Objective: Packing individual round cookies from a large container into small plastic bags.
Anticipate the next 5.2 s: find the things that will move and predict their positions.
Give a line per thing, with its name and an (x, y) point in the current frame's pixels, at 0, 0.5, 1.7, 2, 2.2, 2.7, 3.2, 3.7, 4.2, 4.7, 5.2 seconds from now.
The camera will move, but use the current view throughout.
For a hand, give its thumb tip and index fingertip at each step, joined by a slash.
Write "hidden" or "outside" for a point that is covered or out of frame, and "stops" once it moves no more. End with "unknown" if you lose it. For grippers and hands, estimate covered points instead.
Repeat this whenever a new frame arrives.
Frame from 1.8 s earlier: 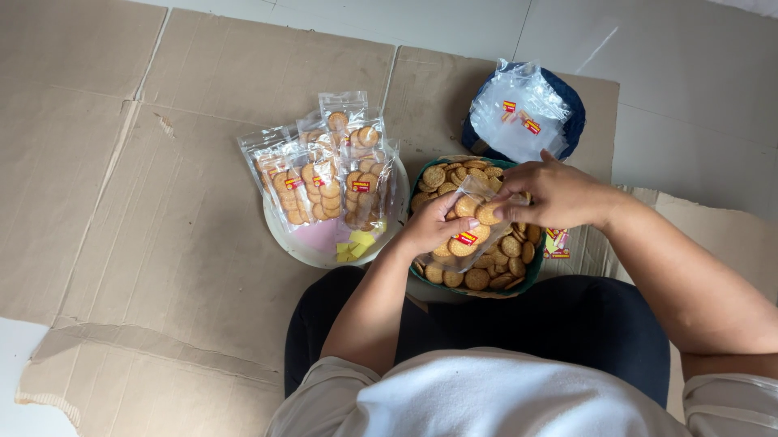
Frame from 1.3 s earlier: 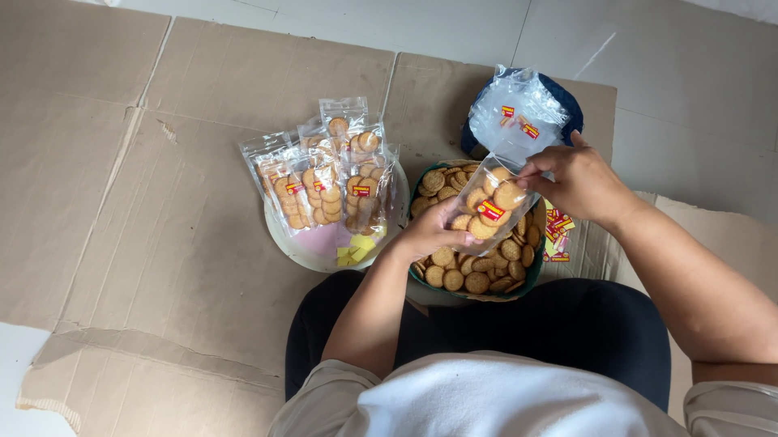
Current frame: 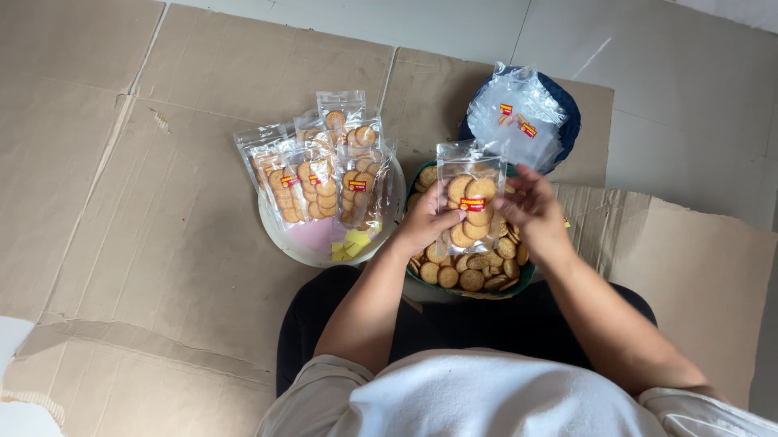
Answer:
clear zip bag of cookies with red label: (470, 198) (465, 194) (475, 198) (475, 198) (478, 197) (481, 192) (491, 201) (464, 201) (451, 200) (447, 198) (443, 201)
left hand: (463, 214)/(459, 177) (465, 230)/(456, 188) (479, 250)/(475, 235) (463, 250)/(470, 218) (466, 256)/(475, 219) (473, 244)/(479, 218) (479, 250)/(474, 234) (461, 220)/(462, 201) (455, 228)/(456, 211) (455, 218)/(448, 199) (450, 220)/(442, 196)
right hand: (492, 204)/(516, 167) (483, 219)/(487, 207) (480, 226)/(485, 219) (482, 230)/(482, 217) (481, 233)/(479, 217) (479, 233)/(479, 211) (471, 234)/(481, 215) (478, 229)/(480, 222) (473, 235)/(477, 218) (474, 225)/(483, 214) (469, 232)/(483, 207)

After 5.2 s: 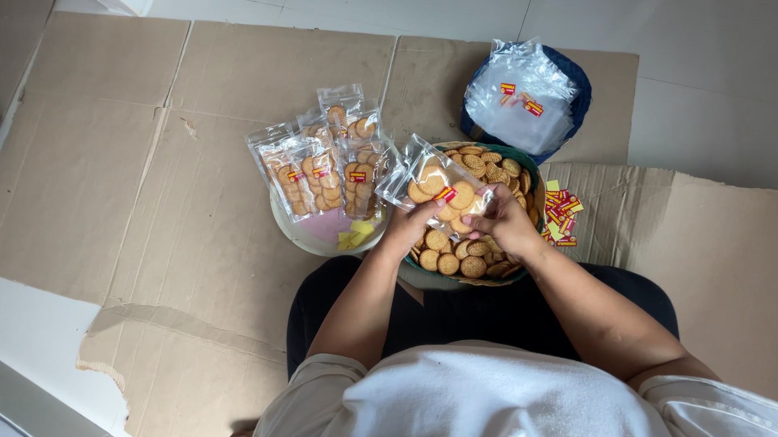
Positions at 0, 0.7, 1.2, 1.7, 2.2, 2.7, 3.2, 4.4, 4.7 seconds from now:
clear zip bag of cookies with red label: (435, 188) (431, 186) (445, 181) (490, 204) (485, 198) (479, 200) (483, 211) (428, 169) (429, 170)
left hand: (441, 207)/(435, 184) (436, 200)/(430, 182) (462, 216)/(458, 203) (479, 238)/(483, 226) (475, 231)/(484, 214) (469, 229)/(476, 218) (478, 242)/(487, 214) (427, 192)/(430, 168) (426, 188)/(429, 170)
right hand: (462, 218)/(477, 193) (465, 227)/(468, 193) (466, 224)/(471, 190) (528, 154)/(509, 156) (529, 174)/(509, 153) (532, 188)/(510, 158) (518, 212)/(493, 195) (507, 118)/(504, 116) (449, 238)/(436, 226)

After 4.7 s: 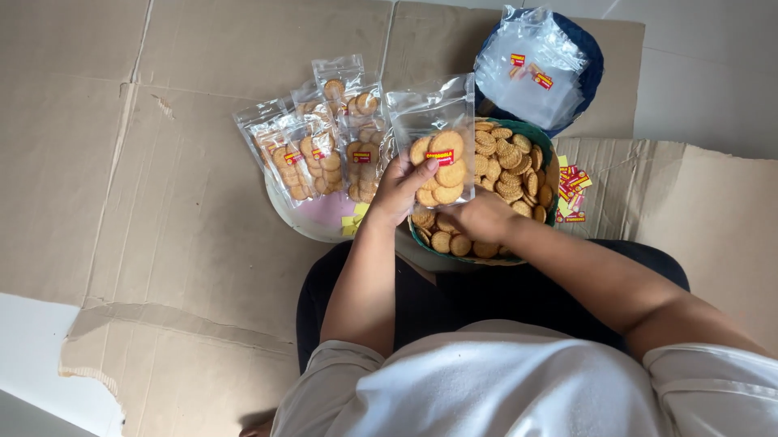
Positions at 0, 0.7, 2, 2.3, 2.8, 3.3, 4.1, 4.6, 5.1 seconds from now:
clear zip bag of cookies with red label: (435, 146) (430, 151) (485, 193) (484, 192) (484, 197) (492, 204) (501, 209) (492, 195) (472, 184)
round golden cookie: hidden hidden (524, 124) (527, 135) (508, 170) (513, 186) (514, 210) (482, 182) (469, 170)
left hand: (433, 165)/(435, 147) (434, 165)/(431, 139) (476, 214)/(490, 184) (475, 213)/(488, 184) (481, 214)/(490, 184) (486, 219)/(494, 194) (495, 227)/(501, 202) (493, 205)/(490, 180) (479, 189)/(475, 168)
right hand: (454, 218)/(440, 206) (457, 216)/(466, 209) (551, 128)/(536, 112) (543, 133)/(548, 127) (516, 168)/(511, 156) (532, 189)/(501, 172) (525, 203)/(524, 196) (483, 144)/(494, 168) (496, 161)/(490, 149)

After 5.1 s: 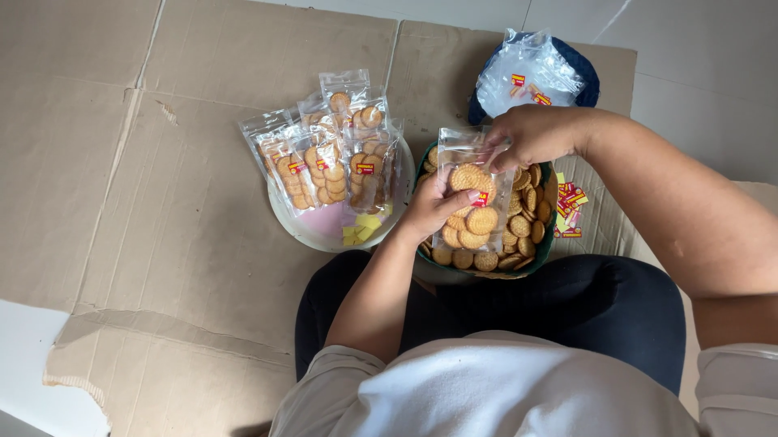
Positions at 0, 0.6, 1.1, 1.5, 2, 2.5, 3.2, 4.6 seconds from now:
clear zip bag of cookies with red label: (470, 194) (479, 204) (479, 193) (489, 207) (479, 197) (483, 201) (499, 196) (512, 202)
round golden cookie: (468, 181) (471, 191) (468, 172) (476, 198) (468, 190) (472, 191) (494, 190) (511, 206)
left hand: (478, 199)/(474, 179) (486, 215)/(482, 189) (483, 219)/(483, 176) (495, 225)/(488, 188) (487, 212)/(484, 181) (485, 222)/(485, 180) (487, 242)/(492, 175) (498, 249)/(503, 202)
right hand: (494, 172)/(488, 161) (506, 197)/(496, 184) (480, 174)/(482, 159) (489, 184)/(489, 189) (487, 187)/(492, 177) (506, 189)/(505, 184) (524, 198)/(522, 189) (548, 216)/(534, 199)

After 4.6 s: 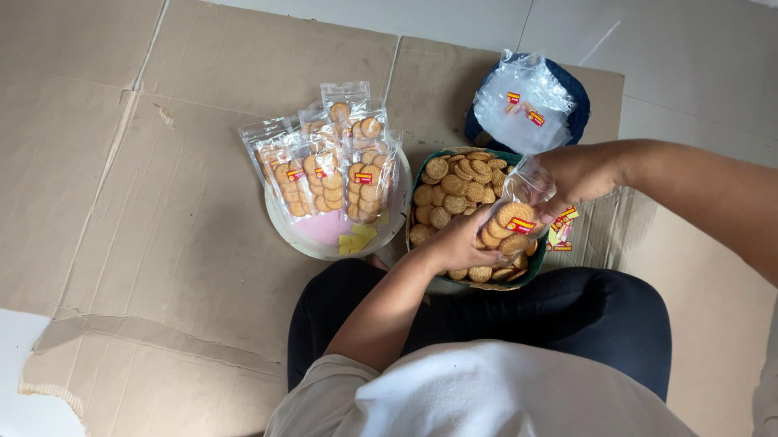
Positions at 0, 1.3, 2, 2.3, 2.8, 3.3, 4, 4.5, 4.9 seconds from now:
clear zip bag of cookies with red label: (514, 212) (460, 176) (468, 200) (462, 197) (469, 205) (482, 213) (485, 220) stops
round golden cookie: (513, 216) (450, 177) (457, 203) (451, 197) (457, 204) (469, 215) (473, 218) hidden hidden
round golden cookie: hidden hidden hidden hidden (532, 176) (519, 158) (496, 203) (488, 208) (473, 204)
left hand: (499, 259)/(505, 212) (463, 202)/(456, 178) (473, 218)/(465, 198) (469, 210)/(462, 194) (475, 221)/(469, 191) (484, 238)/(484, 204) (488, 239)/(486, 213) (490, 232)/(485, 210) (487, 223)/(484, 210)
right hand: (550, 227)/(536, 210) (490, 244)/(491, 211) (486, 238)/(489, 231) (496, 214)/(499, 210) (543, 178)/(537, 171) (528, 167)/(537, 153) (506, 204)/(505, 188) (500, 215)/(488, 196) (488, 207)/(485, 200)

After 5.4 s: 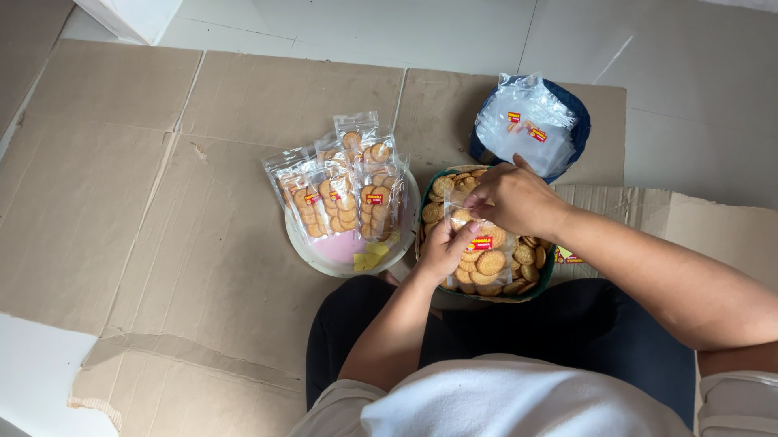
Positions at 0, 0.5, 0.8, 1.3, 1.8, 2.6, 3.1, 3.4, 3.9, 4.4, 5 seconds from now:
clear zip bag of cookies with red label: (479, 238) (464, 224) (466, 224) (466, 227) (483, 240) (483, 243) (480, 236) (480, 238) (487, 242) stops
round golden cookie: (462, 218) (448, 211) (452, 210) (453, 213) (474, 226) (473, 225) (470, 217) (470, 219) (474, 228) hidden hidden
round golden cookie: hidden hidden hidden hidden (517, 170) (499, 218) (492, 224) (492, 222) (499, 229) stops
left hand: (476, 231)/(479, 224) (467, 226)/(463, 210) (463, 224)/(462, 211) (463, 229)/(461, 215) (481, 246)/(480, 228) (480, 246)/(480, 232) (482, 244)/(481, 220) (483, 239)/(481, 212) (496, 246)/(490, 220) (495, 270)/(490, 211) (494, 261)/(489, 216)
right hand: (478, 217)/(477, 209) (505, 170)/(509, 151) (509, 261)/(499, 243) (517, 253)/(514, 256) (528, 176)/(535, 157) (504, 208)/(500, 206) (495, 217)/(496, 205) (494, 218)/(486, 209) (486, 228)/(493, 216) (495, 230)/(496, 222) (498, 229)/(492, 225)

